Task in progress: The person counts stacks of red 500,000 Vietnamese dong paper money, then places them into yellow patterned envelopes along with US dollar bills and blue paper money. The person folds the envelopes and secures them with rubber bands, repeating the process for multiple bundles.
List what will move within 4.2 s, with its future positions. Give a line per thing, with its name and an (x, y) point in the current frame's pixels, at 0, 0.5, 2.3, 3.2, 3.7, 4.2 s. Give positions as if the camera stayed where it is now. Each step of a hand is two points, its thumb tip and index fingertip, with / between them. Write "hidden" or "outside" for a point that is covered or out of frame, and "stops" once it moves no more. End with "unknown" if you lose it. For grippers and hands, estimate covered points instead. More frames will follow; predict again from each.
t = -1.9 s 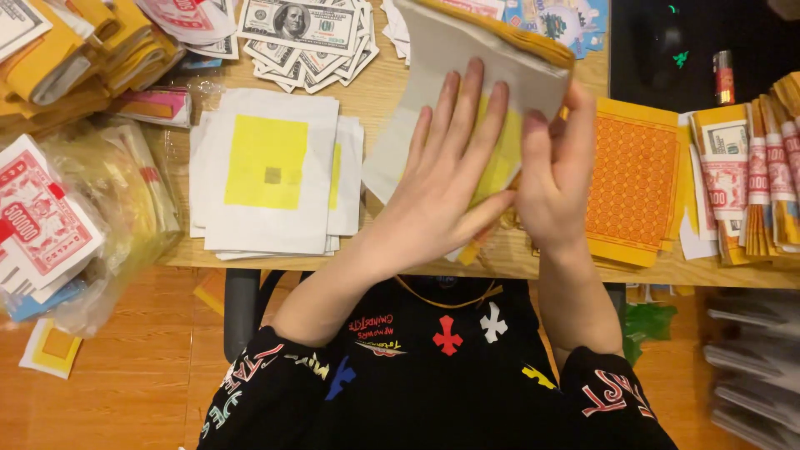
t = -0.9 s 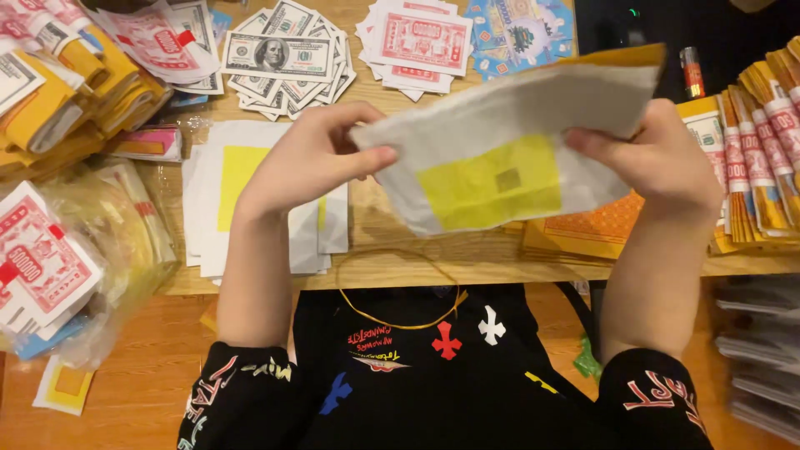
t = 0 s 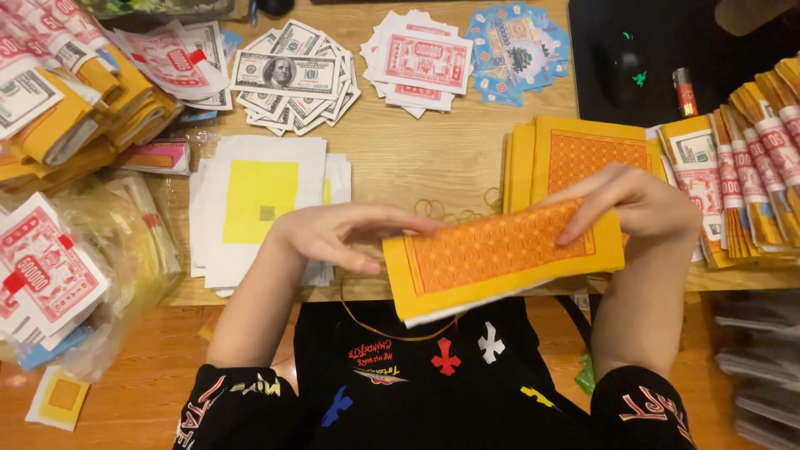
yellow patterned paper bundle with white lining: (502, 254) (463, 210) (485, 129) (387, 133) (377, 145) (387, 155)
US hundred-dollar bill: (284, 72) (284, 72) (406, 116) hidden hidden hidden
blue paper banknote: (521, 50) (521, 50) hidden hidden (508, 61) hidden
left hand: (385, 264)/(427, 237) (433, 197)/(439, 187) (399, 95)/(405, 83) (387, 136)/(384, 122) (382, 155)/(379, 141) (379, 152)/(382, 147)
right hand: (592, 211)/(565, 241) (550, 127)/(502, 99) (492, 133)/(498, 109) (459, 53)/(451, 71) (485, 58)/(516, 47) unknown

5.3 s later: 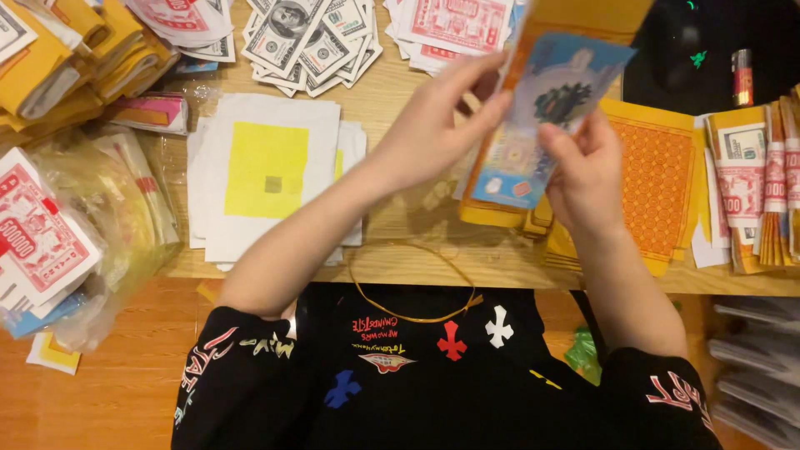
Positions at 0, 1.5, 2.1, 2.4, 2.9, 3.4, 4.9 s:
yellow patterned paper bundle with white lining: (548, 106) (573, 96) (567, 100) (568, 100) (604, 102) (526, 123) (410, 149)
blue paper banknote: (550, 121) (607, 86) (600, 84) (602, 82) (570, 138) (526, 159) (417, 161)
red 500,000 dong note: (456, 18) (532, 109) (526, 111) (520, 113) (519, 104) (503, 172) (405, 175)
left hand: (502, 93)/(514, 66) (572, 94)/(529, 48) (548, 85)/(500, 84) (533, 88)/(504, 65) (524, 139)/(486, 57) (492, 159)/(484, 114) (421, 151)/(418, 152)
right hand: (545, 128)/(556, 98) (613, 91)/(601, 64) (582, 90)/(586, 64) (576, 90)/(590, 65) (540, 152)/(603, 127) (520, 174)/(547, 140) (495, 200)/(501, 196)

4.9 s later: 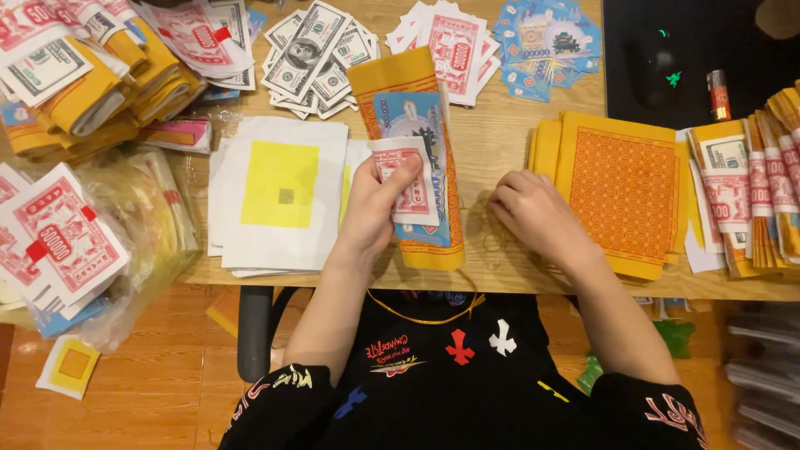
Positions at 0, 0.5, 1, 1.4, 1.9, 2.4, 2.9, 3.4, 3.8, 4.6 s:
yellow patterned paper bundle with white lining: (409, 156) (454, 193) (453, 190) (462, 195) (444, 149) (443, 166) (436, 160) (446, 164) (455, 118) (569, 103)
blue paper banknote: (415, 166) (454, 206) (455, 203) (464, 215) (456, 165) (446, 172) (439, 176) (447, 183) (438, 123) (557, 103)
red 500,000 dong note: (405, 179) (438, 212) (438, 210) (446, 222) (441, 183) (444, 188) (437, 189) (439, 194) (461, 172) (507, 124)
small yellow rubber band: hidden (499, 190) (495, 191) (499, 231) hidden hidden hidden hidden hidden hidden
left hand: (419, 157)/(416, 159) (464, 201)/(455, 203) (467, 197)/(459, 201) (472, 207)/(461, 212) (469, 173)/(454, 160) (464, 158)/(451, 162) (466, 172)/(454, 162) (464, 175)/(454, 156) (494, 164)/(470, 158) (393, 116)/(409, 89)
right hand: (491, 207)/(496, 204) (499, 188)/(501, 184) (497, 184)/(499, 182) (538, 211)/(523, 217) (459, 164)/(472, 124) (469, 145)/(469, 116) (451, 190)/(463, 140) (458, 191)/(469, 155) (484, 148)/(500, 149) (549, 125)/(581, 98)

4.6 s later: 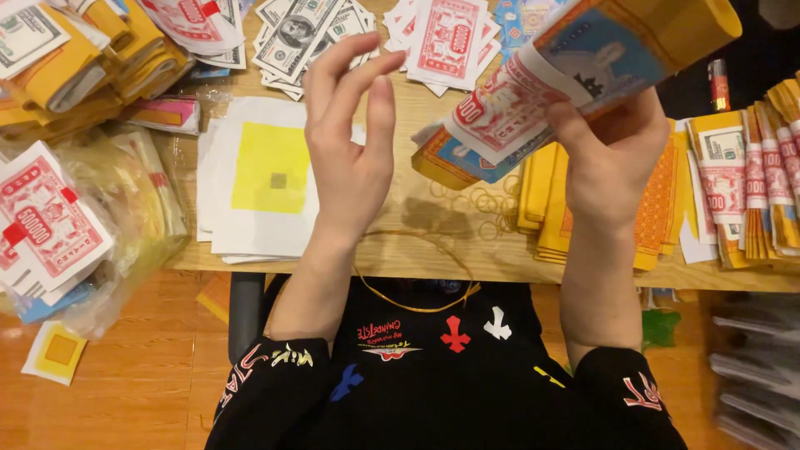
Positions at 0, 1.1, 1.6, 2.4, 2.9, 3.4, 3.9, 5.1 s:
blue paper banknote: (562, 81) (568, 100) hidden hidden hidden hidden hidden hidden
red 500,000 dong note: (510, 104) (522, 66) hidden hidden hidden hidden hidden hidden
white paper sheets with yellow square: (274, 176) (274, 176) (274, 176) (274, 176) (272, 175) (273, 175) (427, 148) (420, 152)
yellow and orange patterned paper: (625, 194) (625, 194) (625, 194) (625, 194) (608, 177) (612, 183) (459, 133) (469, 133)
left hand: (393, 90)/(410, 61) (421, 105)/(442, 77) (338, 124)/(339, 112) (296, 168)/(278, 148) (266, 166)/(217, 143) (239, 156)/(227, 174) (472, 148)/(462, 86) (465, 150)/(470, 101)
right hand: (554, 105)/(588, 76) (561, 119)/(578, 122) unknown

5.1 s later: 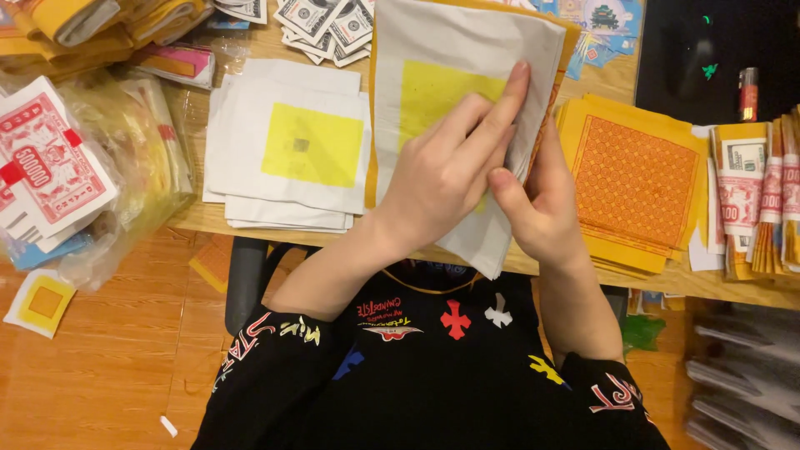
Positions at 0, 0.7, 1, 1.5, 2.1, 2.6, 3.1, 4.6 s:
white paper sheets with yellow square: (462, 125) (487, 207) (497, 139) (502, 169) (578, 223) (588, 88) (599, 108) hidden
yellow and orange patterned paper: (550, 100) (483, 120) (489, 98) (508, 154) (547, 196) (539, 130) (538, 136) (582, 90)
US hundred-dollar bill: (309, 10) (309, 10) (309, 10) (309, 10) hidden hidden hidden (529, 88)
left hand: (506, 129)/(523, 76) (477, 159)/(475, 160) (435, 96)/(430, 112) (414, 157)/(458, 127) (520, 195)/(534, 198) (516, 139)/(505, 113) (503, 124)/(505, 109) (534, 149)/(533, 84)
right hand: (500, 169)/(528, 92) (541, 180)/(507, 132) (647, 142)/(580, 93) (574, 171)/(559, 139) (598, 147)/(578, 132) (518, 120)/(523, 102) (525, 134)/(525, 112) (590, 89)/(545, 57)

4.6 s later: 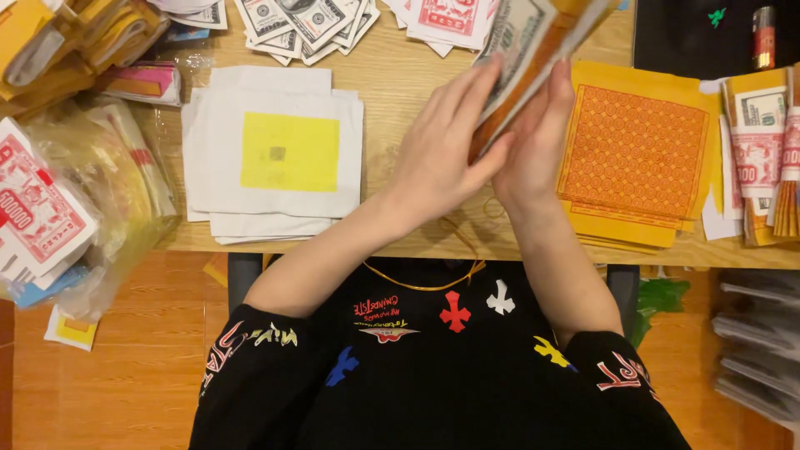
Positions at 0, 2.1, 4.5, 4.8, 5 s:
white paper sheets with yellow square: hidden (373, 109) (391, 116) (398, 111) (406, 116)
yellow and orange patterned paper: (540, 75) (408, 105) (353, 101) (357, 103) (372, 104)
US hundred-dollar bill: (512, 60) hidden (322, 95) (331, 98) (349, 90)
red 500,000 dong note: (450, 13) hidden hidden hidden (451, 57)
left hand: (511, 135)/(500, 65) (395, 104)/(402, 85) (329, 110)/(325, 92) (337, 114)/(334, 88) (352, 107)/(355, 81)
right hand: (560, 66)/(510, 33) (459, 7)/(451, 12) unknown

